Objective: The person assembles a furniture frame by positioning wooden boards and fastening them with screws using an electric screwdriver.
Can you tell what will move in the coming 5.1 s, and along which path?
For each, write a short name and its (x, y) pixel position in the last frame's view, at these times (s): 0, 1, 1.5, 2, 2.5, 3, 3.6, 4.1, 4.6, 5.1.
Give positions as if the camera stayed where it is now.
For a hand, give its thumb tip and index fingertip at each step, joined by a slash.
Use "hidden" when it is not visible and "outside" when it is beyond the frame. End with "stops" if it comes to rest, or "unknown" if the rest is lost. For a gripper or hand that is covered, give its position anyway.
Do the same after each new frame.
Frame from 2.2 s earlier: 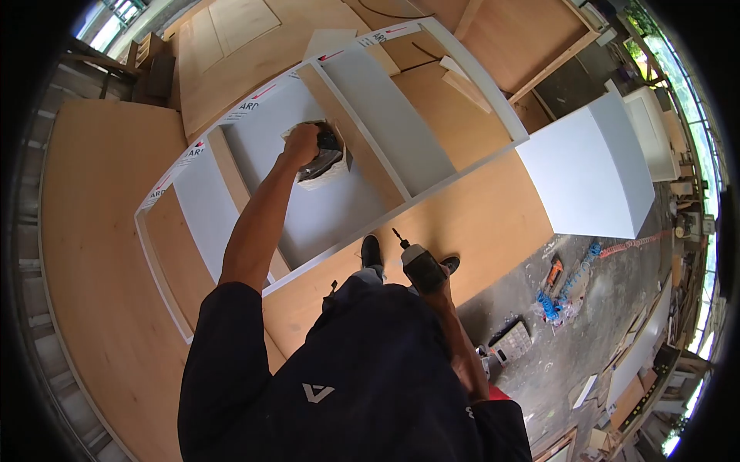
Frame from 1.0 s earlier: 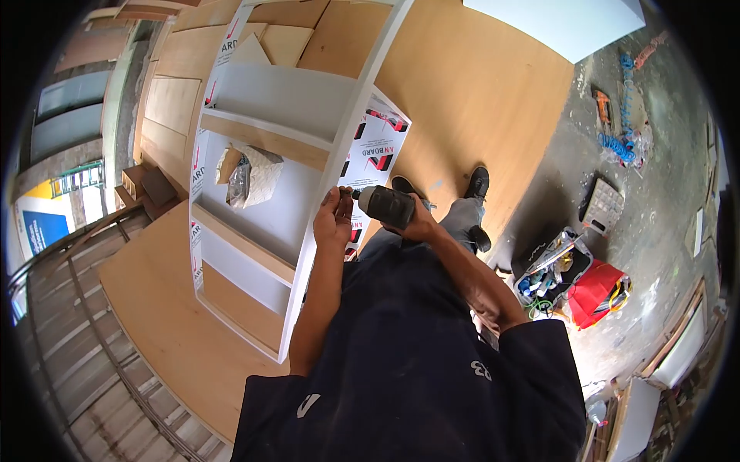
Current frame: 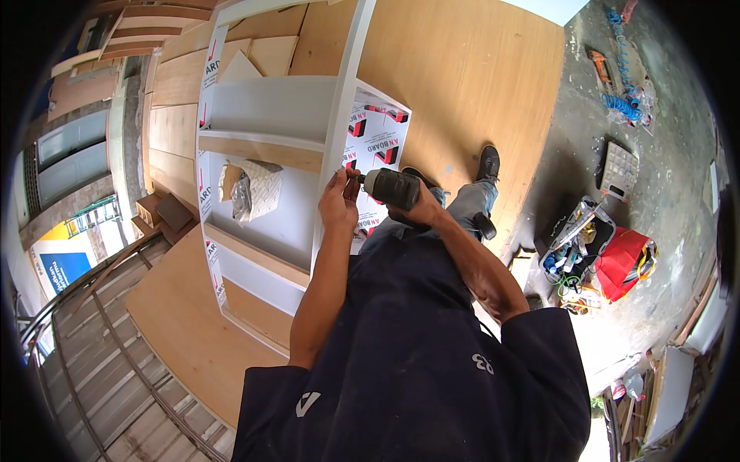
black and grey cordless screwdriver: (392, 188) (390, 182) (392, 182) (392, 184) (390, 186) (490, 196) (523, 234) (525, 234) (463, 200) (405, 203)
small metal screw: (350, 176) (334, 168) (334, 170) (337, 170) hidden hidden (487, 162) (482, 163) (443, 167) (345, 183)
left hand: (339, 171)/(344, 171) (311, 162)/(317, 163) (323, 160)/(327, 157) (323, 161)/(326, 158) (319, 162)/(323, 160) (406, 212)/(406, 214) (485, 167)/(481, 159) (485, 168)/(482, 166) (408, 174)/(409, 168) (341, 183)/(348, 185)
right hand: (388, 209)/(383, 187) (384, 204)/(377, 181) (383, 201)/(374, 183) (383, 202)/(377, 189) (383, 206)/(375, 184) (471, 199)/(474, 190) (510, 231)/(510, 227) (511, 231)/(512, 226) (447, 212)/(446, 198) (400, 218)/(389, 198)

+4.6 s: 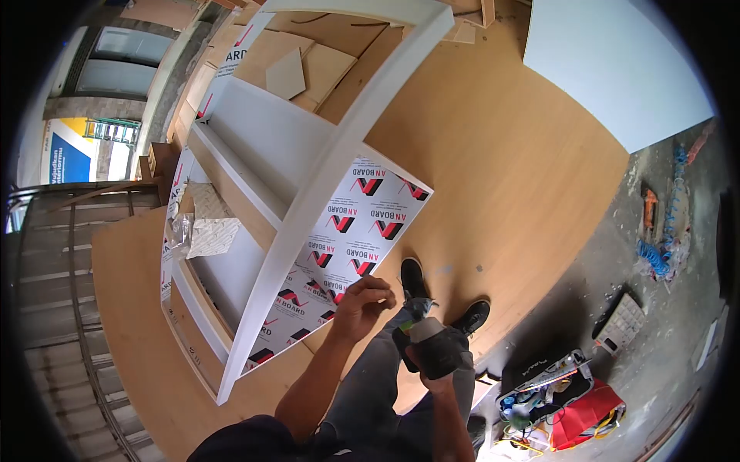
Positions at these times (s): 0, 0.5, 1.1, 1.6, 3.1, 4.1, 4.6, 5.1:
black and grey cordless screwdriver: (432, 346) (354, 336) (354, 331) (351, 322) (353, 318) (354, 317) (348, 311) (346, 309)
small metal screw: (435, 280) (289, 282) (289, 269) (280, 255) (297, 259) (299, 265) (292, 257) (290, 256)
left hand: (380, 294)/(383, 287) (288, 277)/(296, 281) (291, 270)/(302, 277) (287, 257)/(306, 265) (289, 274)/(299, 278) (286, 263)/(301, 252) (240, 239)/(239, 231) (272, 232)/(272, 220)
right hand: (408, 351)/(414, 337) (341, 349)/(337, 321) (338, 346)/(339, 312) (336, 334)/(336, 306) (341, 334)/(342, 306) (337, 330)/(338, 303) (333, 325)/(336, 293) (328, 317)/(328, 294)

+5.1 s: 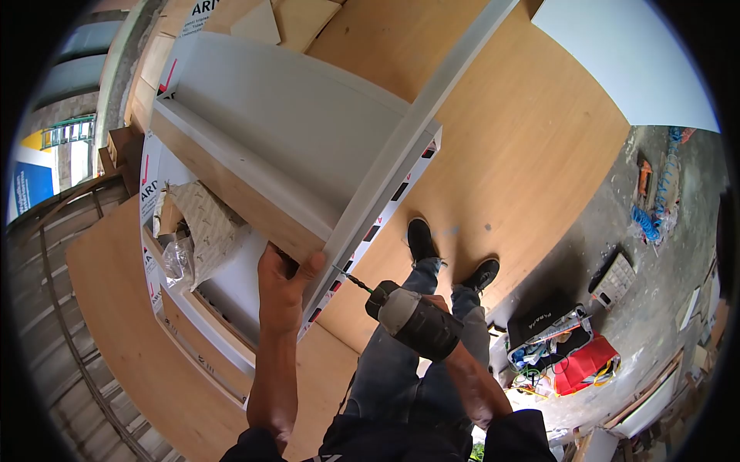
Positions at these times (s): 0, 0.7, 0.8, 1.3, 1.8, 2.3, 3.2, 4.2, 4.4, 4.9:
black and grey cordless screwdriver: (419, 323) (412, 319) (411, 318) (405, 312) (404, 311) (449, 316) (427, 331) (429, 314) (424, 307) (425, 296)
small metal screw: hidden hidden hidden hidden hidden hidden (145, 234) (366, 267) (368, 259) (348, 235)
left hand: (322, 253)/(307, 226) (324, 254)/(308, 220) (325, 253)/(308, 220) (324, 254)/(308, 222) (322, 254)/(309, 226) (248, 282)/(242, 283) (141, 235)/(141, 239) (365, 268)/(365, 267) (370, 265)/(372, 262) (352, 284)/(349, 277)
right hand: (400, 336)/(393, 308) (392, 333)/(389, 308) (394, 332)/(390, 305) (390, 323)/(383, 297) (387, 323)/(381, 294) (414, 325)/(418, 305) (403, 337)/(400, 321) (415, 322)/(413, 298) (409, 321)/(411, 296) (401, 321)/(402, 296)

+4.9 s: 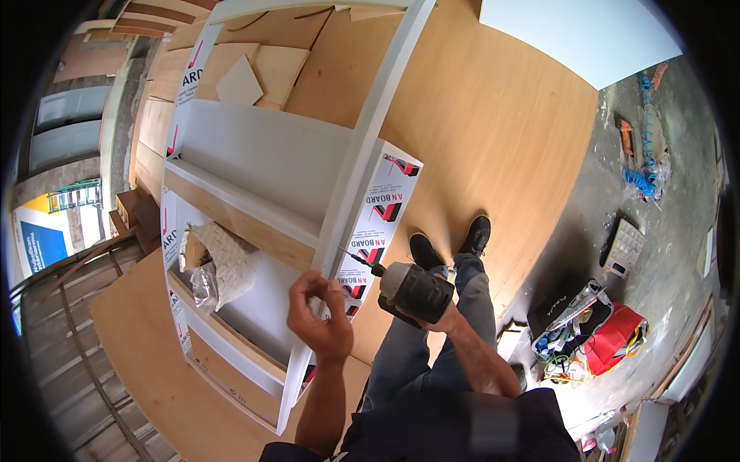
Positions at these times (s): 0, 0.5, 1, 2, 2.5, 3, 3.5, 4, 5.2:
black and grey cordless screwdriver: (416, 291) (415, 292) (417, 290) (416, 287) (413, 284) (406, 281) (401, 279) (446, 277) (442, 386)
left hand: (341, 280)/(339, 277) (339, 258)/(346, 245) (343, 257)/(351, 248) (339, 257)/(354, 246) (322, 272)/(302, 212) (323, 270)/(310, 211) (326, 269)/(312, 210) (338, 252)/(323, 211) (215, 244)/(220, 239)
right hand: (400, 318)/(396, 294) (398, 315)/(399, 291) (396, 310)/(393, 289) (397, 306)/(392, 289) (394, 304)/(388, 286) (385, 303)/(380, 280) (383, 301)/(377, 276) (427, 300)/(422, 285) (423, 387)/(425, 384)

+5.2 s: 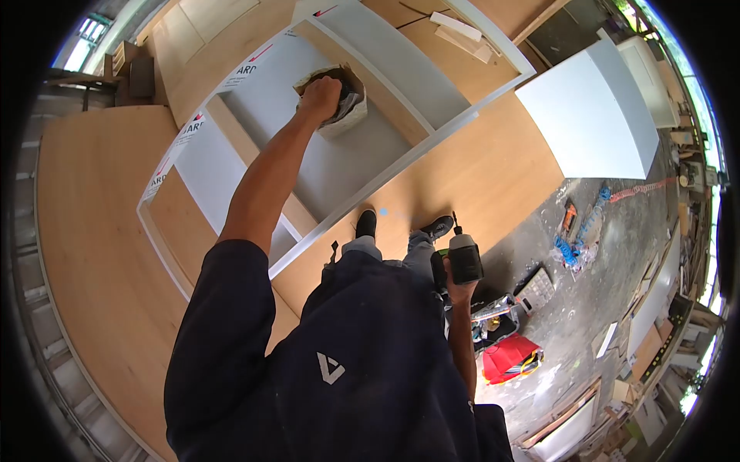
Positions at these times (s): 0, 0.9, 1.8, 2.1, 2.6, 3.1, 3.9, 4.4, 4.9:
black and grey cordless screwdriver: (464, 259) (381, 309) (360, 280) (357, 277) (358, 275) (358, 272) (344, 270) (353, 277) (356, 274)
small metal screw: hidden (338, 283) (323, 247) (323, 241) (323, 238) (328, 241) (311, 244) (321, 241) (324, 239)
left hand: (329, 92)/(331, 93) (331, 279)/(338, 281) (328, 244)/(334, 249) (328, 240)/(334, 245) (327, 241)/(334, 246) (321, 241)/(328, 238) (320, 243)/(323, 240) (328, 240)/(324, 236) (329, 238)/(326, 235)
right hand: (446, 260)/(451, 256) (370, 318)/(370, 308) (341, 290)/(346, 276) (339, 286)/(342, 272) (338, 289)/(341, 269) (342, 286)/(343, 273) (328, 287)/(332, 271) (334, 289)/(340, 275) (337, 286)/(345, 270)

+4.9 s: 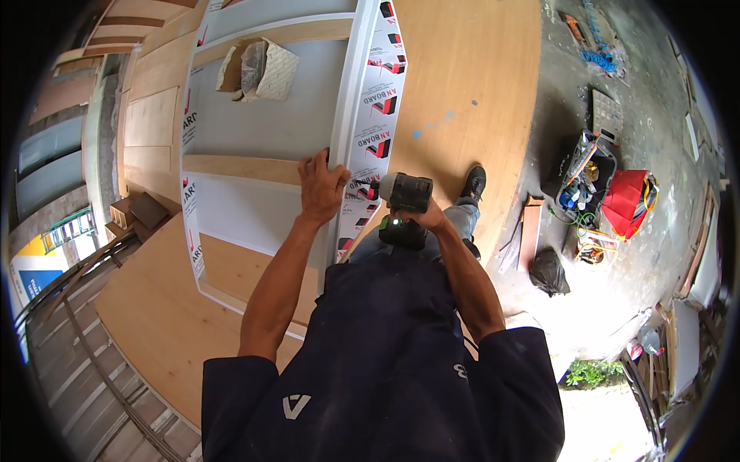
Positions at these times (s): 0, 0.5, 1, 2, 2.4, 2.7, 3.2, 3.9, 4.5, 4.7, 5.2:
black and grey cordless screwdriver: (407, 192) (407, 192) (407, 191) (404, 188) (403, 185) (400, 187) (394, 187) (388, 188) (400, 191) (437, 183) (467, 206)
left hand: (347, 173)/(343, 173) (347, 173)/(343, 173) (348, 173)/(343, 174) (311, 150)/(317, 154) (317, 148)/(316, 154) (316, 146)/(315, 155) (317, 147)/(315, 156) (317, 146)/(315, 153) (277, 135)/(278, 133) (229, 74)/(228, 71) (253, 61)/(257, 58)
right hand: (397, 217)/(393, 196) (398, 218)/(393, 195) (397, 217)/(391, 197) (397, 214)/(389, 200) (397, 213)/(389, 200) (393, 212)/(387, 202) (389, 211)/(383, 202) (381, 213)/(378, 204) (394, 212)/(386, 184) (425, 207)/(421, 184) (451, 219)/(453, 208)

